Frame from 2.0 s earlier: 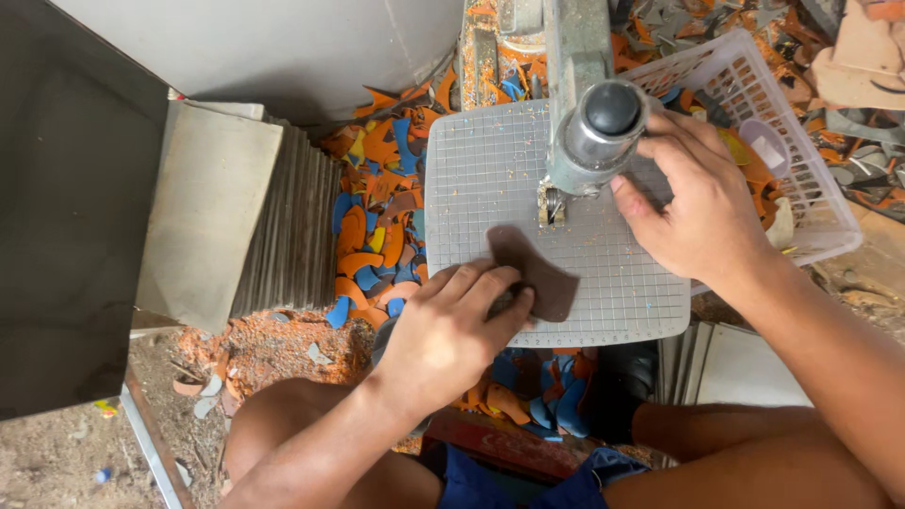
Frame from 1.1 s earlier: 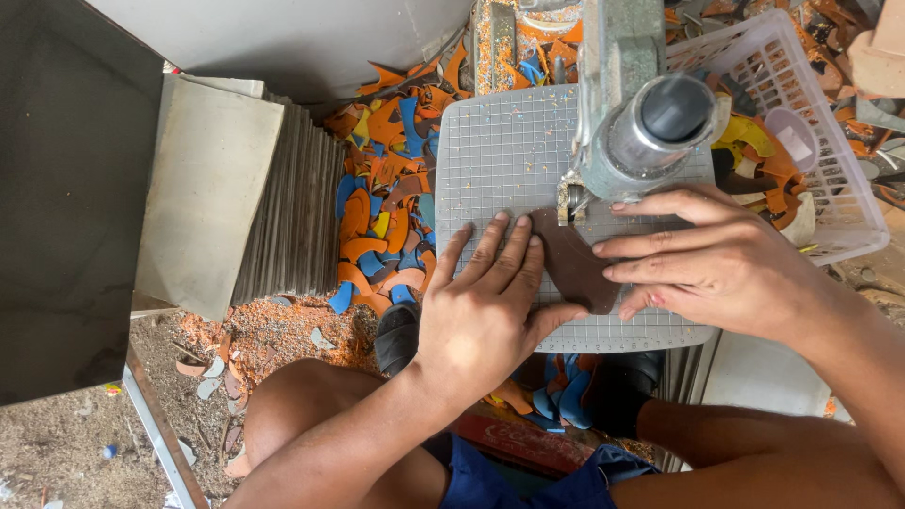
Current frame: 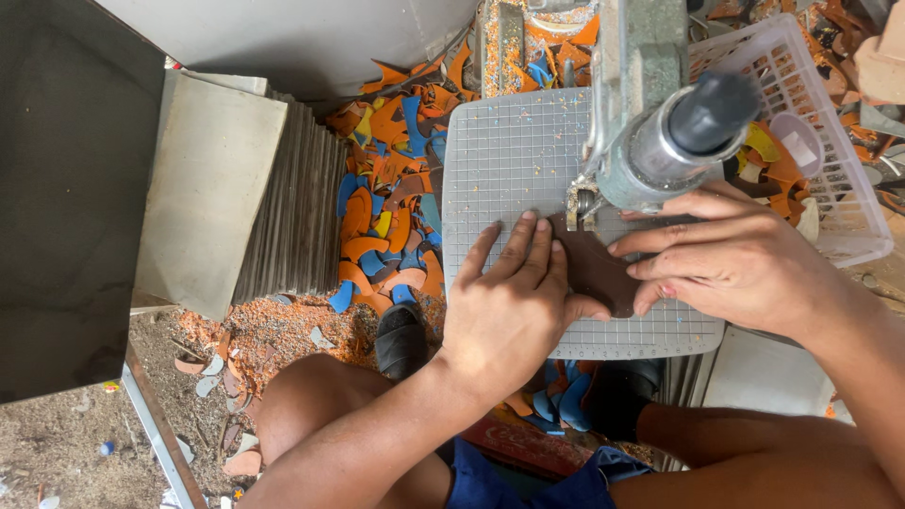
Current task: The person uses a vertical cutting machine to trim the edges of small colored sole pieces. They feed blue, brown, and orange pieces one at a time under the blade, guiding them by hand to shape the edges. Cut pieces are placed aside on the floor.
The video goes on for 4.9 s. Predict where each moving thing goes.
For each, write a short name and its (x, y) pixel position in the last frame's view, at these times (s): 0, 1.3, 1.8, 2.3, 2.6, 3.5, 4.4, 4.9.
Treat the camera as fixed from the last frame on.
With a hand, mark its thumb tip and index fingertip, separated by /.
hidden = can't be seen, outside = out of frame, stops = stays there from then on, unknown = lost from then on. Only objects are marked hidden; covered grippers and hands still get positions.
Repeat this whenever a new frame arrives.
brown curved sole piece: (593, 269) (584, 252) (579, 254) (572, 248) (566, 243) (560, 228) (558, 216) (556, 209)
left hand: (602, 311)/(552, 249) (572, 294)/(547, 216) (563, 293)/(545, 212) (546, 282)/(554, 201) (540, 277)/(552, 199) (533, 255)/(558, 177) (567, 268)/(535, 217) (564, 261)/(533, 209)
right hand: (658, 286)/(647, 272) (621, 284)/(644, 253) (612, 291)/(641, 255) (589, 294)/(631, 258) (583, 292)/(603, 219) (571, 280)/(602, 212) (582, 296)/(607, 207) (575, 293)/(613, 211)

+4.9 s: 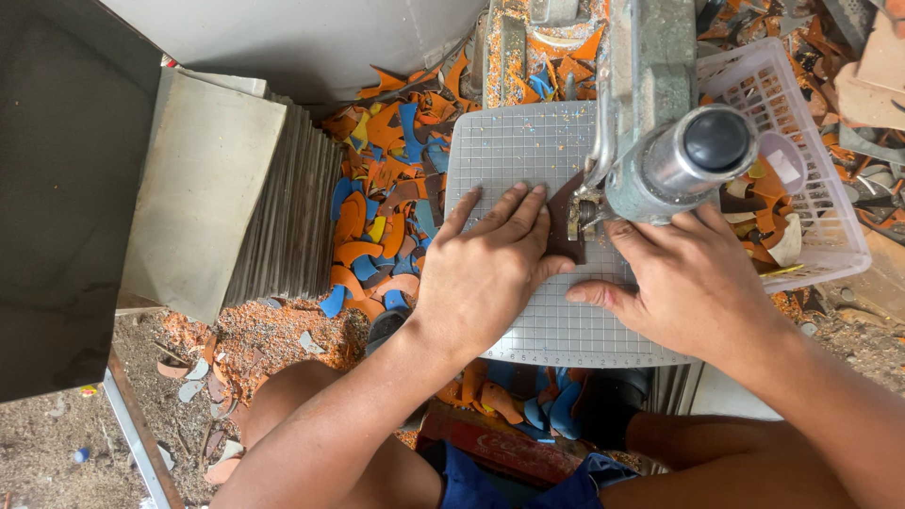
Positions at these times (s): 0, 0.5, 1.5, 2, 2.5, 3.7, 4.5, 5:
brown curved sole piece: (561, 219) (563, 213) (565, 201) (568, 171) (515, 199) (377, 234) stops
left hand: (569, 270)/(540, 219) (567, 262)/(544, 209) (565, 250)/(547, 192) (558, 224)/(544, 168) (533, 229)/(497, 147) (483, 340)/(481, 326) (559, 485)/(606, 442) (568, 348)/(601, 284)
right hand: (577, 302)/(615, 223) (578, 301)/(624, 226) (571, 289)/(626, 232) (565, 284)/(636, 236) (652, 295)/(645, 268) (679, 203)/(687, 204) (656, 195)/(669, 182) (677, 205)/(695, 171)

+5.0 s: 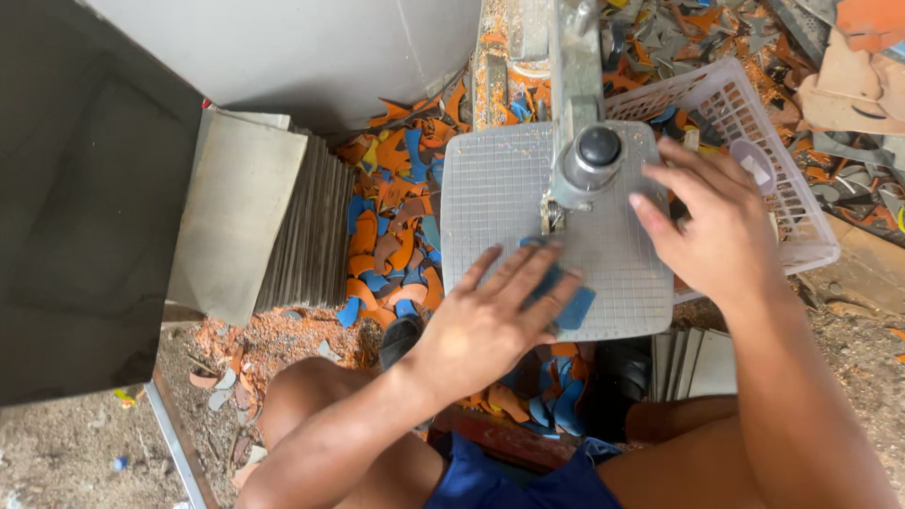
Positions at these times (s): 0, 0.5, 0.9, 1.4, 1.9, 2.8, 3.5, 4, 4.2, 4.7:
blue curved sole piece: (560, 287) (549, 270) (559, 264) (567, 263) (569, 261) (559, 259) (550, 250) stops
left hand: (541, 334)/(565, 274) (544, 311)/(511, 250) (558, 304)/(522, 250) (567, 297)/(528, 244) (563, 291)/(529, 238) (549, 287)/(528, 226) (532, 280)/(529, 217) (529, 274)/(520, 209) (557, 318)/(513, 257) (558, 293)/(516, 258)
right hand: (636, 203)/(650, 172) (575, 332)/(576, 291) (592, 322)/(592, 289) (604, 313)/(597, 286) (603, 309)/(593, 287) (579, 307)/(577, 283) (559, 300)/(567, 278) (571, 303)/(576, 271) (599, 286)/(597, 252) (581, 287)/(586, 206)

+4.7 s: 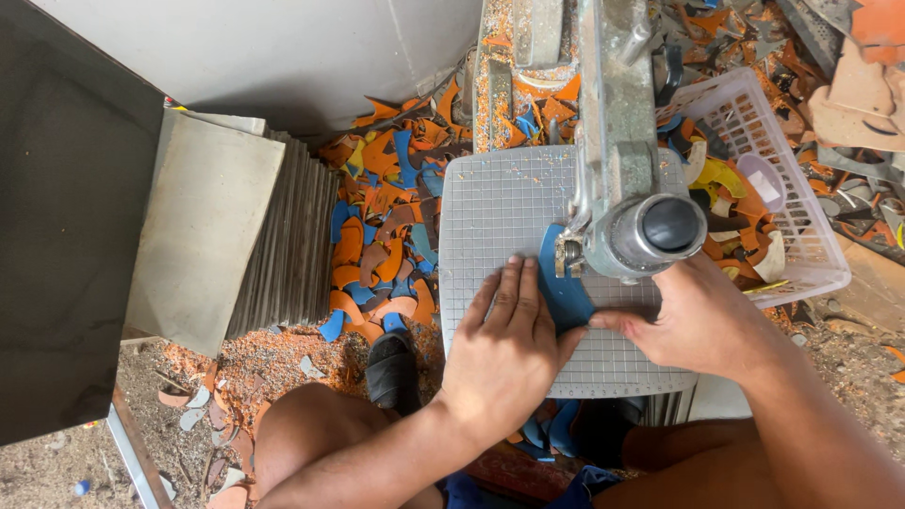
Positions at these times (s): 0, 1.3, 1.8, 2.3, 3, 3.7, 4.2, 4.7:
blue curved sole piece: (563, 284) (557, 265) (552, 262) (552, 256) (551, 249) (551, 241) (556, 232) (557, 222)
left hand: (577, 334)/(531, 294) (562, 318)/(529, 264) (546, 308)/(528, 259) (541, 297)/(532, 243) (538, 289)/(531, 233) (537, 281)/(531, 223) (539, 275)/(543, 218) (538, 275)/(547, 235)
right hand: (599, 324)/(606, 241) (586, 313)/(604, 257) (575, 309)/(597, 260) (570, 303)/(595, 271) (567, 314)/(592, 270) (566, 312)/(591, 273) (566, 309)/(588, 274) (563, 304)/(582, 257)

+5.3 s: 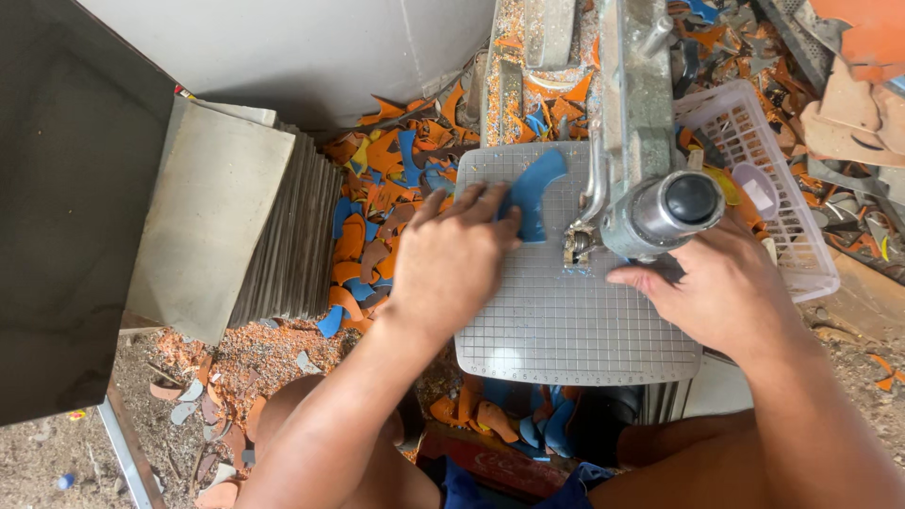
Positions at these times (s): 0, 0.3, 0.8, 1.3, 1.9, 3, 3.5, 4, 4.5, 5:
blue curved sole piece: (530, 192) (491, 206) (409, 226) (346, 241) stops
blue curved sole piece: hidden hidden hidden hidden (605, 429) (564, 306) (581, 307) stops
left hand: (512, 248)/(511, 222) (532, 242)/(472, 153) (405, 350)/(389, 302) (508, 388)/(512, 363) (556, 446)/(584, 431) (575, 359)/(529, 281) (598, 357)/(546, 287) (603, 352)/(549, 285) (603, 351)/(552, 281) (595, 349)/(550, 274)
right hand: (614, 281)/(634, 237) (632, 267)/(630, 243) (711, 227)/(717, 190) (775, 259)/(806, 225) (736, 247)/(771, 207) (603, 364)/(599, 334) (629, 355)/(617, 318) (632, 350)/(618, 327) (630, 347)/(623, 328) (626, 346)/(617, 313)

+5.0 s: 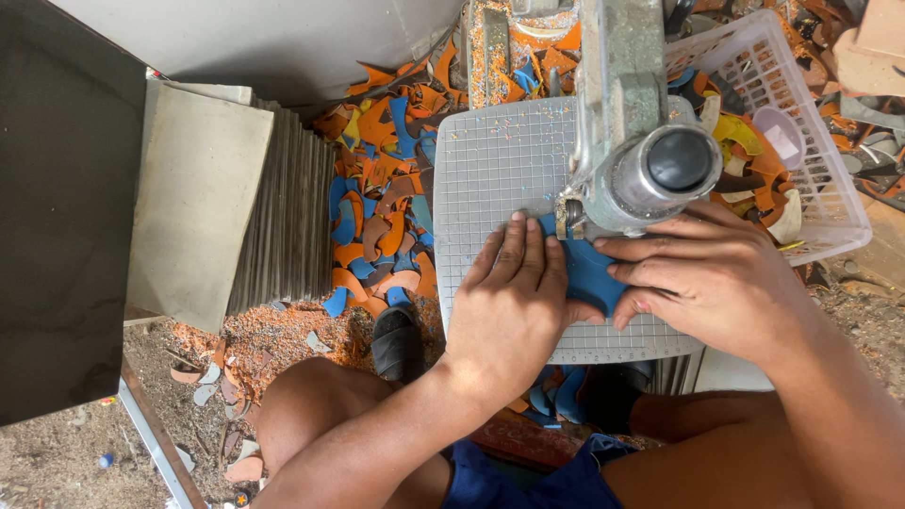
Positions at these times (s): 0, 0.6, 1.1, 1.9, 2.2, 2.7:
blue curved sole piece: (588, 270) (580, 265) (572, 258) (564, 252) (557, 248) (550, 241)
left hand: (598, 316)/(548, 241) (580, 314)/(546, 229) (568, 308)/(545, 224) (544, 297)/(549, 211) (534, 291)/(548, 204) (523, 278)/(550, 197)
right hand: (631, 311)/(620, 278) (612, 304)/(610, 289) (605, 306)/(608, 281) (569, 303)/(589, 270) (562, 297)/(583, 267) (555, 290)/(579, 264)

